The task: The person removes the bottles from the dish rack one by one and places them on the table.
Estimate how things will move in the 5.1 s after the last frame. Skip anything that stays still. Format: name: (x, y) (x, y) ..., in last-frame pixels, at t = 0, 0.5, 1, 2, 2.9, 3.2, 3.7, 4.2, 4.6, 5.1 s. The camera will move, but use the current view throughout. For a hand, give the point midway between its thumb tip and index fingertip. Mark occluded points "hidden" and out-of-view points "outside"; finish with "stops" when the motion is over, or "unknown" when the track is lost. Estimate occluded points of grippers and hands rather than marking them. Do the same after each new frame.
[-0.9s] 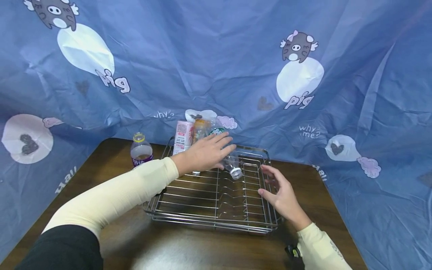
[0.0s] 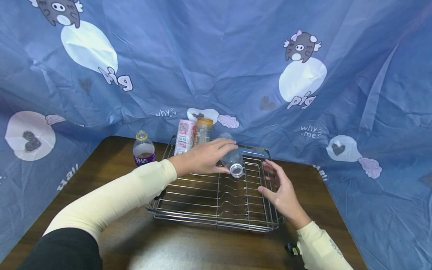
clear plastic bottle with green label: (229, 153) (230, 157) (232, 159) (237, 163) (243, 167) (244, 168) (245, 169) (246, 171) stops
left hand: (231, 159) (228, 160) (229, 160) (233, 164) (237, 166) (237, 164) (238, 165) stops
right hand: (257, 172) (256, 172) (254, 172) (253, 172) (253, 172) (252, 173) (251, 174) (249, 176) stops

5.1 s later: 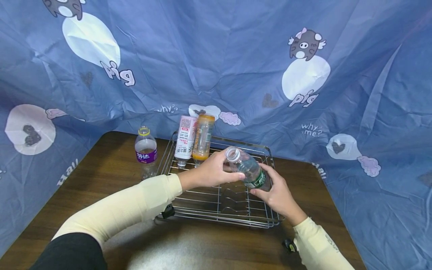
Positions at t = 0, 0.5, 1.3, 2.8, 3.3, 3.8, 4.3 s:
clear plastic bottle with green label: (250, 170) (249, 170) (248, 171) (269, 164) (274, 164) (282, 160) (288, 159)
left hand: (242, 165) (240, 165) (236, 168) (224, 171) (221, 171) (218, 171) unknown
right hand: (250, 175) (250, 177) (250, 178) (264, 171) (266, 170) (272, 168) (275, 165)

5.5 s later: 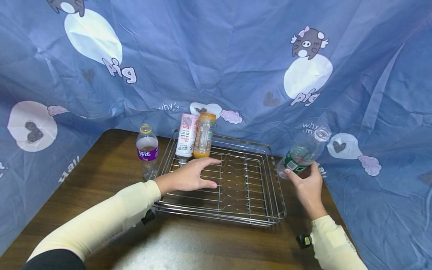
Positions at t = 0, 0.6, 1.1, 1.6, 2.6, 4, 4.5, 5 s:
clear plastic bottle with green label: (302, 155) (305, 159) (306, 160) (303, 162) (299, 169) (294, 173) stops
right hand: (287, 163) (291, 164) (291, 166) (290, 168) (286, 175) (283, 179) stops

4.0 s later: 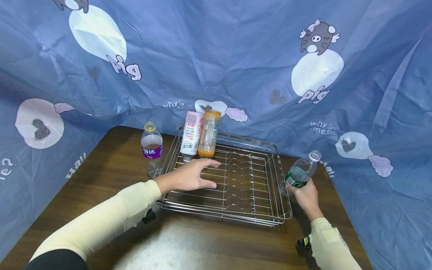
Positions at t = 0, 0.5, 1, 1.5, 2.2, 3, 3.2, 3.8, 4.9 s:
right hand: (289, 179) (289, 180) (289, 180) (289, 181) (291, 175) (299, 167) (303, 163) (307, 157) (306, 150)

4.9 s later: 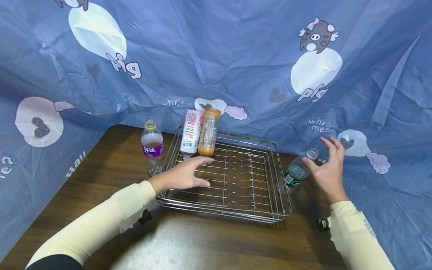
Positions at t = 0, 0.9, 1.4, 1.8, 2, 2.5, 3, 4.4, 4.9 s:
right hand: (305, 148) (298, 147) (292, 148) (290, 148) (286, 149) (277, 150) (269, 150) (253, 148) (250, 148)

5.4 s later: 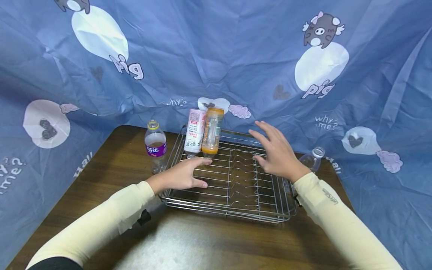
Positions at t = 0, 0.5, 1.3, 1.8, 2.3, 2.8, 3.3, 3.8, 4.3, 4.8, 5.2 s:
right hand: (248, 144) (242, 142) (235, 143) (232, 144) (228, 144) (226, 146) (224, 145) (221, 145) (220, 146) (218, 148) (214, 148)

